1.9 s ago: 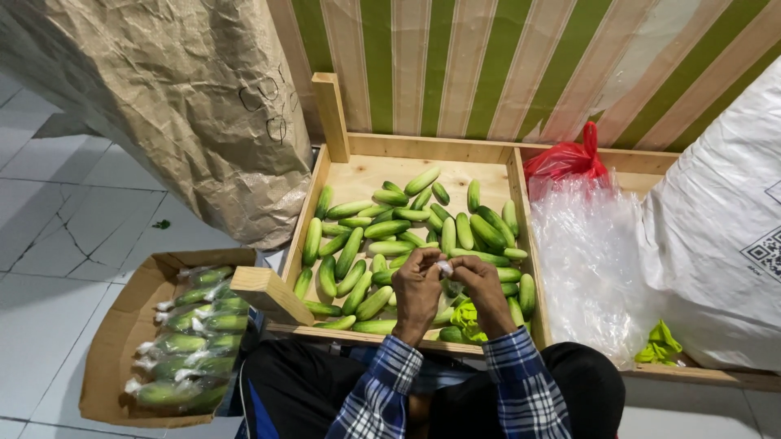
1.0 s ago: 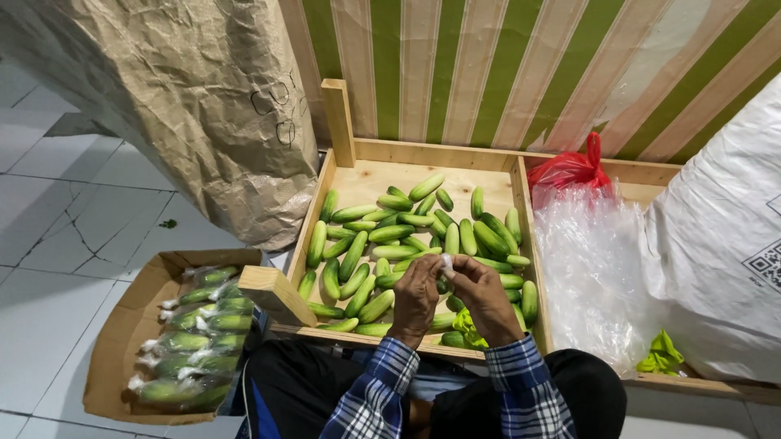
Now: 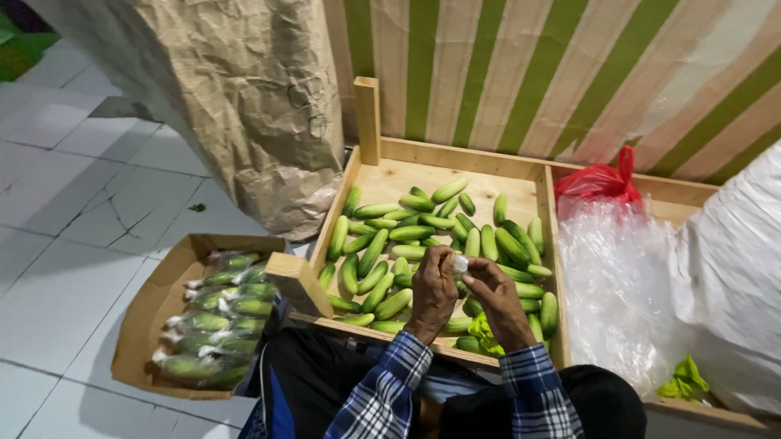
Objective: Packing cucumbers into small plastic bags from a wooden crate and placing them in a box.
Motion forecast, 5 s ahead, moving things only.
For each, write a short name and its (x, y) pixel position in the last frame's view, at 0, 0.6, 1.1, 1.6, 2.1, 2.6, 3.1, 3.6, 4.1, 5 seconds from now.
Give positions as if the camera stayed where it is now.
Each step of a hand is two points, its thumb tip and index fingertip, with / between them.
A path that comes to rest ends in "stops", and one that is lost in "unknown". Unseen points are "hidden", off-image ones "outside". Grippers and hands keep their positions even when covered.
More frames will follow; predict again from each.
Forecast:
cucumber in a knotted clear bag: (460, 278) (439, 264) (410, 244) (319, 227) (181, 253) (216, 286) (229, 279) (221, 266) stops
left hand: (449, 254)/(450, 253) (405, 234)/(410, 234) (360, 220)/(365, 219) (270, 220)/(248, 210) (115, 245)/(116, 252) (179, 284)/(177, 288) (198, 280)/(196, 280) (224, 285)/(220, 267) (230, 299)/(216, 271) (259, 334)/(252, 307)
right hand: (463, 278)/(465, 261) (433, 294)/(441, 256) (407, 264)/(421, 235) (308, 246)/(323, 218) (176, 267)/(183, 241) (225, 285)/(234, 277) (236, 270)/(244, 269) (233, 272)/(237, 270) (239, 285)/(249, 284) (257, 318)/(254, 314)

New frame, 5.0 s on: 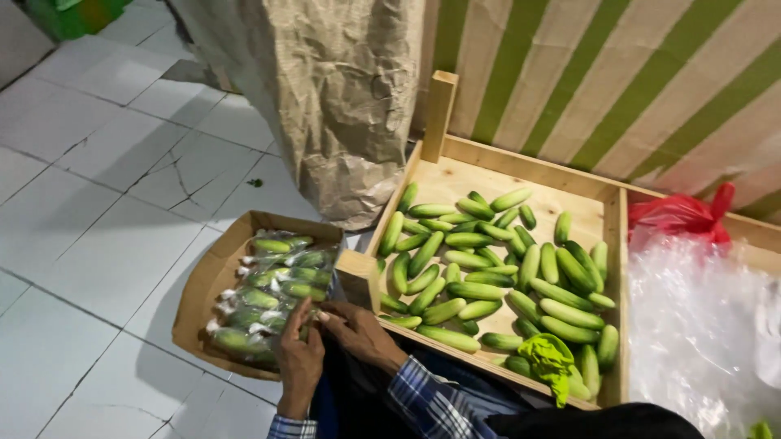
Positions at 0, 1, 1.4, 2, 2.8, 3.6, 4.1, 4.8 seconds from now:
dark green cucumber: (411, 241) (411, 241) (411, 241) (427, 242) (451, 244) (536, 289) (547, 304) (505, 311)
lime green cloth: (548, 362) (548, 362) (548, 362) (548, 362) (548, 362) (548, 362) (548, 362) (537, 347)
left hand: (311, 326)/(308, 298) (423, 247)/(427, 239) (413, 255)/(416, 240) (412, 244)/(411, 240) (444, 249)/(446, 234) (540, 302)/(542, 268) (552, 312)/(546, 269) (504, 301)/(521, 280)
right hand: (320, 315)/(313, 308) (458, 238)/(458, 236) (431, 244)/(431, 233) (423, 247)/(418, 237) (449, 249)/(451, 235) (551, 271)/(544, 260) (569, 290)/(560, 279) (545, 347)/(551, 347)

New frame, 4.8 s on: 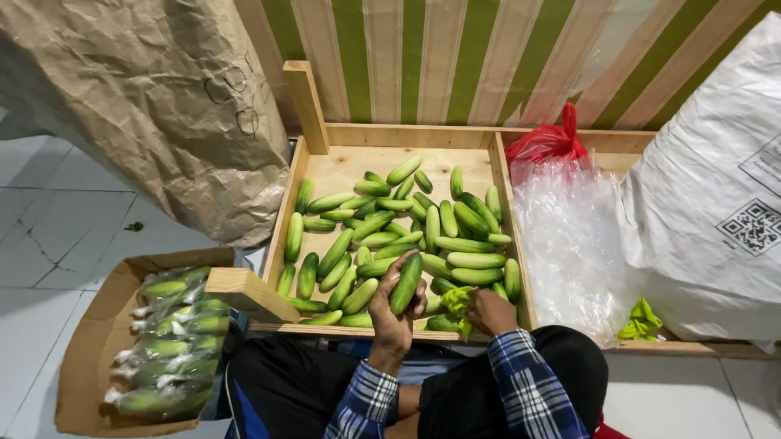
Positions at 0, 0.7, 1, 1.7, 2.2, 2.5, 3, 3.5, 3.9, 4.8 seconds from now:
dark green cucumber: (406, 283) (407, 276) (409, 277) (413, 279) (413, 278) (414, 286) (414, 299) (412, 297) (408, 289) (399, 274)
lime green cloth: (460, 305) (405, 301) (410, 281) (416, 300) (416, 299) (419, 286) (434, 265) (479, 235) (415, 291) (405, 306)
left hand: (396, 275)/(412, 249) (396, 278)/(406, 255) (394, 275)/(402, 258) (397, 273)/(413, 251) (406, 279)/(410, 253) (390, 268)/(406, 263) (396, 271)/(416, 257) (412, 276)/(416, 265) (404, 282)/(406, 257) (388, 264)/(395, 249)
right hand: (468, 302)/(474, 301) (425, 321)/(423, 294) (426, 300)/(426, 266) (423, 318)/(430, 286) (423, 322)/(427, 295) (434, 298)/(433, 270) (438, 279)/(443, 252) (482, 249)/(483, 245) (427, 321)/(429, 290) (412, 340)/(414, 311)

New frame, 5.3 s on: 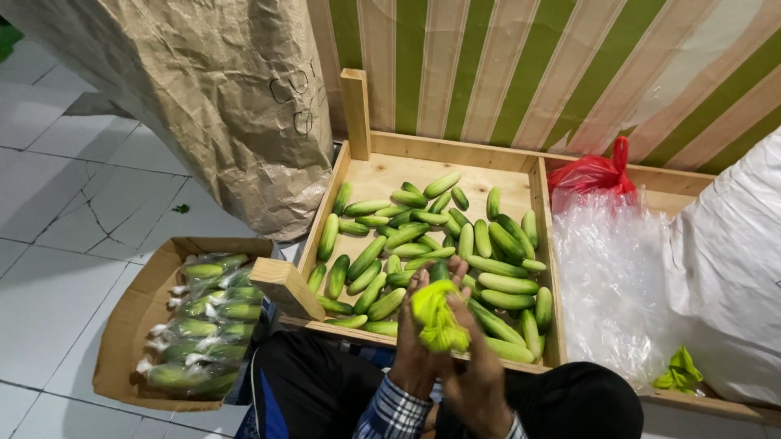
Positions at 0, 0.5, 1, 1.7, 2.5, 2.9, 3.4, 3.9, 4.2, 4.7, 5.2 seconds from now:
dark green cucumber: (439, 289) (441, 312) (444, 314) (447, 313) (448, 308) (432, 285) (445, 312) (444, 313) (442, 304) (438, 291) hidden
lime green cloth: (439, 317) (449, 293) (456, 273) (468, 268) (464, 268) (433, 325) (463, 269) (461, 269) (454, 291) (450, 316) (451, 291)
left hand: (425, 276)/(436, 263) (433, 286)/(436, 267) (431, 283)/(448, 271) (437, 280)/(460, 270) (432, 279)/(445, 271) (418, 273)/(448, 259) (441, 279)/(454, 269) (439, 279)/(441, 275) (419, 276)/(429, 285) (421, 276)/(438, 261) (419, 280)/(433, 260)
right hand: (439, 344)/(456, 301) (459, 310)/(471, 276) (471, 290)/(477, 261) (482, 287)/(488, 254) (477, 285)/(482, 256) (444, 352)/(440, 326) (465, 279)/(472, 270) (466, 275)/(465, 265) (458, 307)/(462, 295) (446, 339)/(455, 327) (454, 301)/(458, 280)

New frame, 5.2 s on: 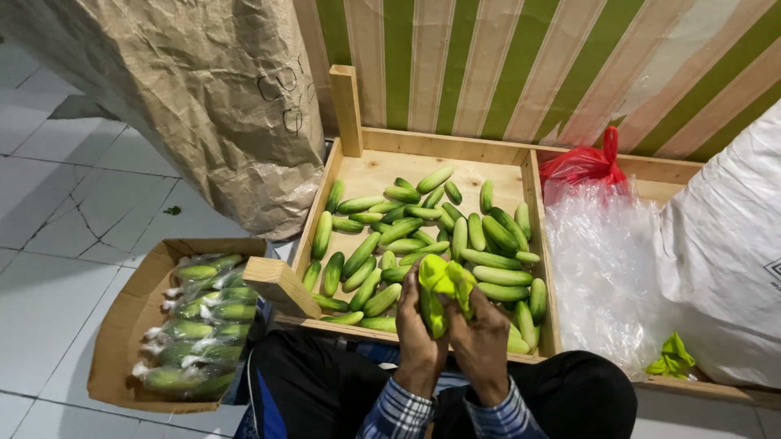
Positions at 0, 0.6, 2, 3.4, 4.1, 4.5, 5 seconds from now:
lime green cloth: (444, 287) (429, 296) (454, 260) (438, 321) (471, 264) (490, 330) (488, 347)
left hand: (413, 277)/(426, 256) (424, 279)/(438, 266) (423, 273)/(442, 266) (419, 274)/(447, 266) (435, 282)/(446, 279) (431, 283)/(446, 278) (429, 281)/(443, 277)
right hand: (447, 297)/(451, 276) (440, 313)/(438, 280) (458, 276)/(458, 263) (439, 351)/(463, 320) (479, 274)/(481, 270) (492, 307)/(507, 309) (495, 309)/(507, 314)

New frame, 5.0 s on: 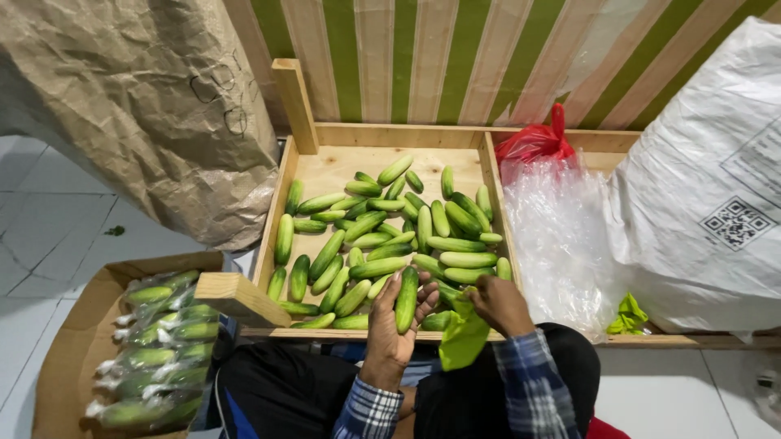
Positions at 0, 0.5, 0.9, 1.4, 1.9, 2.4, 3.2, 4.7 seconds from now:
dark green cucumber: (406, 299) (403, 296) (401, 299) (396, 303) (400, 304) (404, 311) (390, 304) hidden
small clear plastic bag: hidden hidden hidden hidden (540, 225) (439, 222) (405, 239) (391, 264)
left hand: (399, 274)/(413, 268) (396, 272)/(411, 266) (395, 275)/(410, 269) (390, 278)/(405, 273) (395, 282)/(407, 274) (391, 275)/(413, 275) (382, 274)/(386, 270) (395, 276)/(403, 279)
right hand: (467, 292)/(480, 296) (469, 294)/(478, 289) (542, 243)/(548, 237) (572, 250)/(569, 244) (550, 225)/(547, 215) (465, 229)/(458, 219) (437, 244)/(440, 214) (392, 294)/(391, 286)

